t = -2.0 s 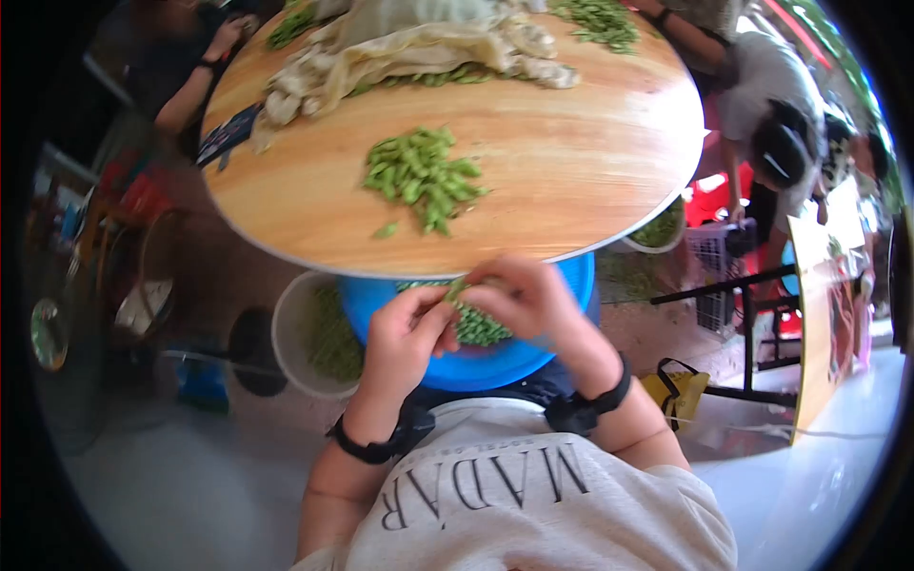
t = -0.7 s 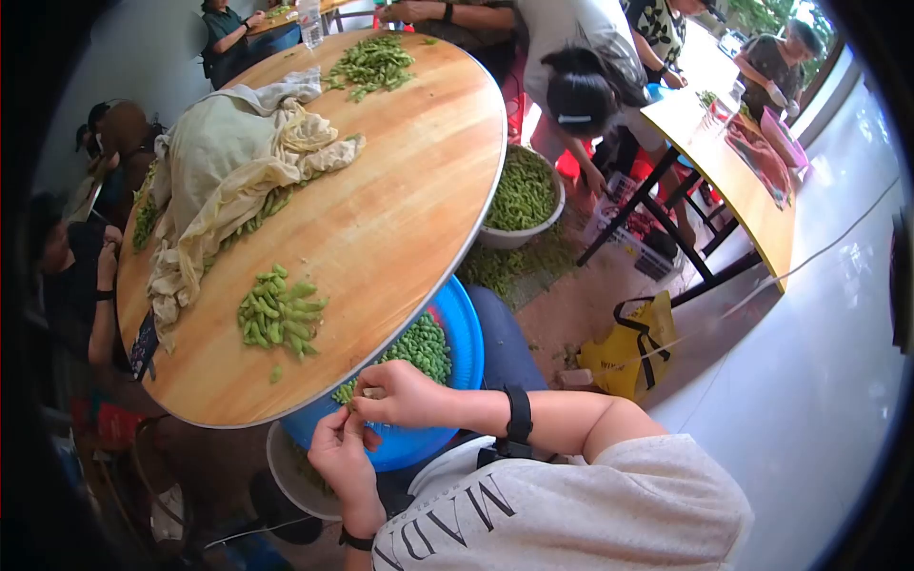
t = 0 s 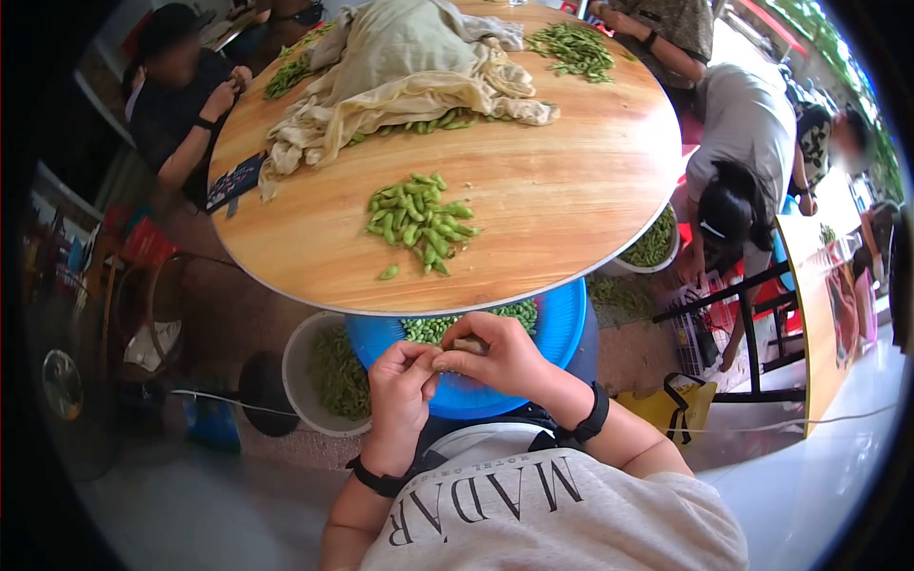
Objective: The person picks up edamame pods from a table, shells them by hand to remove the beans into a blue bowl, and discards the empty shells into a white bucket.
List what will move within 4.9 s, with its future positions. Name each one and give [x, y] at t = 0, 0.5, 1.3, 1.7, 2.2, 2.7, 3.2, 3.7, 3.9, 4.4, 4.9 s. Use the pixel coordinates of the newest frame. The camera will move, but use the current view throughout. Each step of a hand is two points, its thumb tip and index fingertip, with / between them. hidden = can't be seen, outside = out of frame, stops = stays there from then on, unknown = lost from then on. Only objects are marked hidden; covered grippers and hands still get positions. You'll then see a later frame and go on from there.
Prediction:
green edamame pod: [434, 363] [417, 342] hidden hidden hidden hidden hidden hidden hidden hidden hidden
green edamame pod: hidden hidden [451, 264] [454, 309] [458, 333] [455, 340] [452, 347] hidden hidden hidden hidden
green edamame pod: hidden hidden hidden hidden hidden hidden hidden [459, 211] [445, 248] [442, 320] [456, 344]
left hand: [430, 348]/[432, 352] [408, 345]/[406, 348] [450, 271]/[452, 254] [454, 321]/[447, 305] [455, 346]/[454, 335] [448, 332]/[457, 341] [441, 346]/[444, 348] [365, 308]/[361, 295] [410, 273]/[415, 262] [438, 333]/[437, 319] [452, 357]/[449, 341]
right hand: [441, 361]/[450, 345] [463, 371]/[462, 351] [461, 267]/[461, 279] [459, 286]/[453, 322] [485, 326]/[482, 354] [473, 346]/[480, 350] [466, 351]/[463, 340] [472, 215]/[471, 202] [468, 250]/[457, 234] [470, 308]/[463, 334] [464, 320]/[461, 357]

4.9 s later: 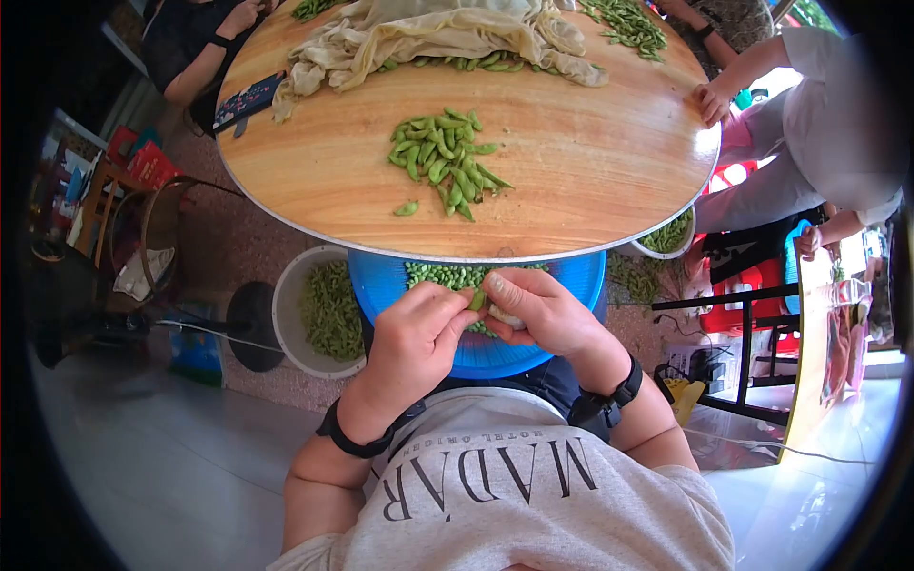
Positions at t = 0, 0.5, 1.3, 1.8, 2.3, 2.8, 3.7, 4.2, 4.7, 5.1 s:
green edamame pod: [478, 300] [474, 296] [346, 284] hidden hidden hidden hidden hidden hidden hidden
green edamame pod: [491, 177] [491, 177] [491, 177] [494, 166] [458, 234] [469, 287] [495, 301] [480, 321] [465, 315] [470, 317]
left hand: [471, 313]/[472, 295] [472, 306]/[475, 301] [349, 291]/[341, 277] [401, 246]/[406, 231] [465, 259]/[463, 245] [467, 302]/[471, 287] [476, 299]/[474, 304] [476, 305]/[474, 314] [461, 312]/[458, 322] [447, 327]/[445, 337]
right hand: [494, 274]/[481, 315] [484, 297]/[485, 319] [507, 272]/[509, 257] [513, 186]/[519, 179] [507, 216]/[499, 247] [480, 271]/[482, 308] [516, 327]/[526, 311] [500, 334]/[496, 321] [487, 311]/[497, 300] [496, 316]/[488, 301]

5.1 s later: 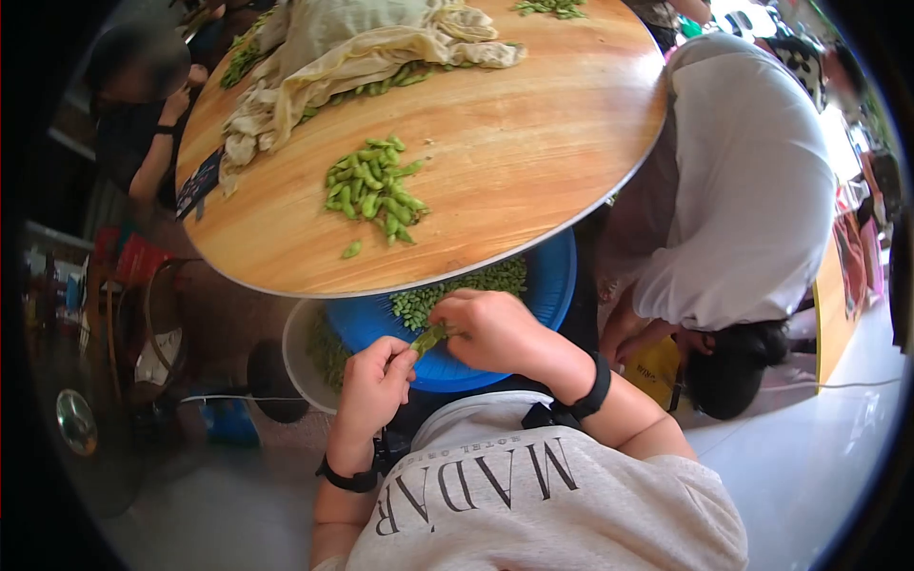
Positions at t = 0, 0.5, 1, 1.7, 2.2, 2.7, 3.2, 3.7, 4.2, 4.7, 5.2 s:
green edamame pod: hidden hidden [406, 214] [415, 283] [431, 316] [414, 300] [422, 315] [429, 328] [435, 341] hidden hidden
left hand: [413, 352]/[414, 362] [410, 347]/[411, 359] [300, 361]/[296, 360] [422, 300]/[414, 282] [435, 329]/[428, 312] [423, 313]/[430, 308] [432, 309]/[437, 323] [435, 314]/[437, 322] [427, 322]/[424, 332] [421, 332]/[416, 325] [452, 323]/[454, 322]
right hand: [455, 331]/[444, 319] [433, 340]/[433, 332] [409, 205]/[424, 193] [423, 255]/[430, 294] [429, 301]/[443, 324] [430, 297]/[441, 317] [454, 321]/[477, 308] [465, 329]/[474, 313] [457, 347]/[460, 335] [456, 186]/[467, 176] [500, 313]/[495, 308]

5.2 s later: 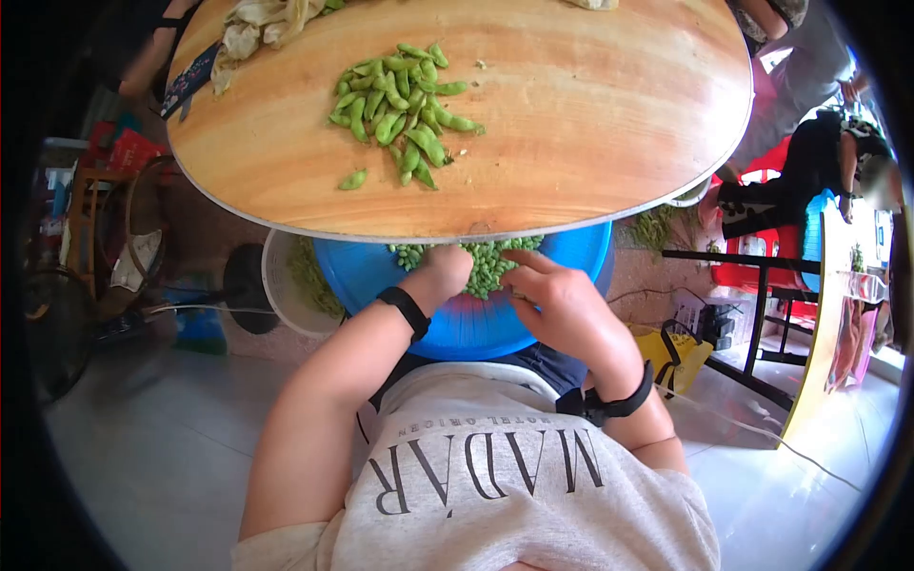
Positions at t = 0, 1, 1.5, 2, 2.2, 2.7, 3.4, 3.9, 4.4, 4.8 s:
long green edamame pod: [457, 121] [452, 129] [537, 167] [567, 208] [588, 213] [514, 249] [414, 307] [449, 321] [462, 312] [461, 303]
left hand: [452, 274]/[454, 272] [461, 276]/[461, 275] [442, 279]/[446, 271] [448, 289]/[449, 281] [443, 272]/[446, 272] [435, 274]/[438, 266] [344, 324]/[327, 286] [453, 342]/[447, 306] [464, 333]/[458, 301] [454, 306]/[464, 312]
right hand: [520, 297]/[517, 288] [484, 136]/[493, 123] [570, 201]/[576, 187] [591, 240]/[596, 225] [609, 243]/[611, 231] [546, 277]/[549, 261] [445, 330]/[444, 315] [472, 299]/[464, 333] [470, 293]/[473, 321] [469, 291]/[476, 315]

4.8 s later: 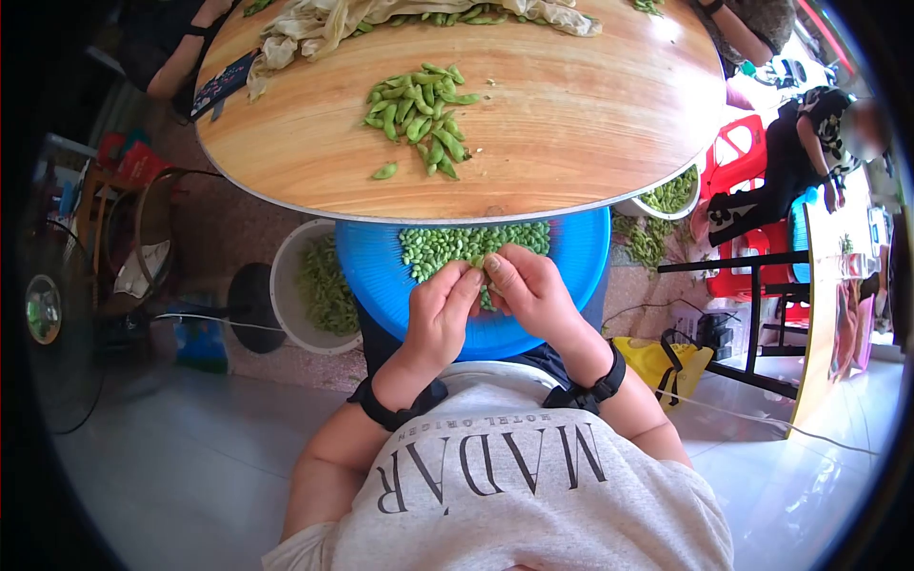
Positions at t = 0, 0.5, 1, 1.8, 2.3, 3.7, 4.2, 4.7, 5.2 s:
long green edamame pod: [481, 271] [486, 281] [484, 273] [479, 288] [465, 295] hidden hidden hidden hidden
short green edamame pod: hidden hidden hidden hidden hidden [461, 129] [464, 118] [475, 228] [471, 263]
left hand: [475, 275]/[482, 285] [468, 279]/[477, 285] [467, 284]/[466, 257] [461, 296]/[454, 263] [465, 306]/[462, 259] [429, 165]/[425, 146] [454, 161]/[440, 138] [477, 243]/[468, 225] [475, 271]/[471, 264]
right hand: [488, 259]/[493, 285] [500, 269]/[496, 294] [506, 270]/[512, 255] [507, 267]/[512, 254] [477, 302]/[482, 293] [539, 128]/[545, 117] [469, 120]/[474, 120] [492, 195]/[479, 244] [478, 244]/[477, 272]

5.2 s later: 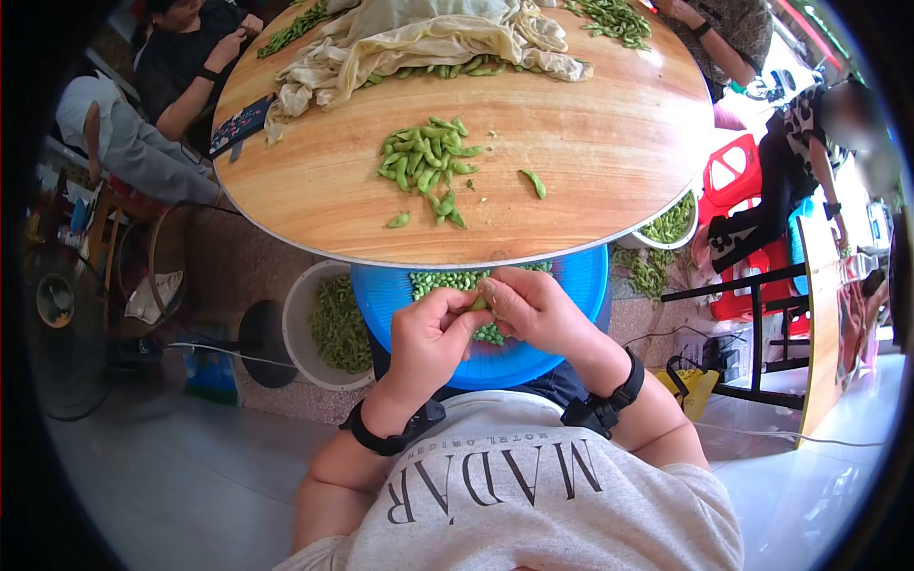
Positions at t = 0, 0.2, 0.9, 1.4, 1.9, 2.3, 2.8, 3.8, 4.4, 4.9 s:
short green edamame pod: [478, 303] [473, 310] [455, 318] hidden hidden hidden hidden hidden hidden hidden
green edamame pod: [447, 203] [447, 203] [447, 203] [445, 195] [455, 258] [470, 290] [471, 315] [486, 308] [364, 293] hidden
small pale green bean: hidden hidden hidden [574, 200] [574, 200] [574, 200] [574, 200] [574, 200] [537, 246] hidden
green edamame pod: [456, 218] [456, 218] [456, 218] [456, 218] [456, 218] [456, 218] [456, 218] [456, 218] [456, 218] [467, 202]
left hand: [482, 310]/[479, 304] [458, 300]/[468, 306] [446, 306]/[449, 312] [357, 285]/[352, 268] [452, 273]/[448, 256] [465, 299]/[465, 287] [462, 310]/[469, 311] [479, 303]/[480, 309] [362, 298]/[358, 294] [312, 302]/[306, 296]
right hand: [484, 286]/[483, 310] [480, 301]/[485, 319] [504, 282]/[500, 272] [456, 200]/[451, 184] [471, 235]/[467, 255] [473, 270]/[474, 303] [477, 329]/[492, 327] [496, 327]/[498, 308] [549, 252]/[543, 244] [471, 210]/[481, 203]

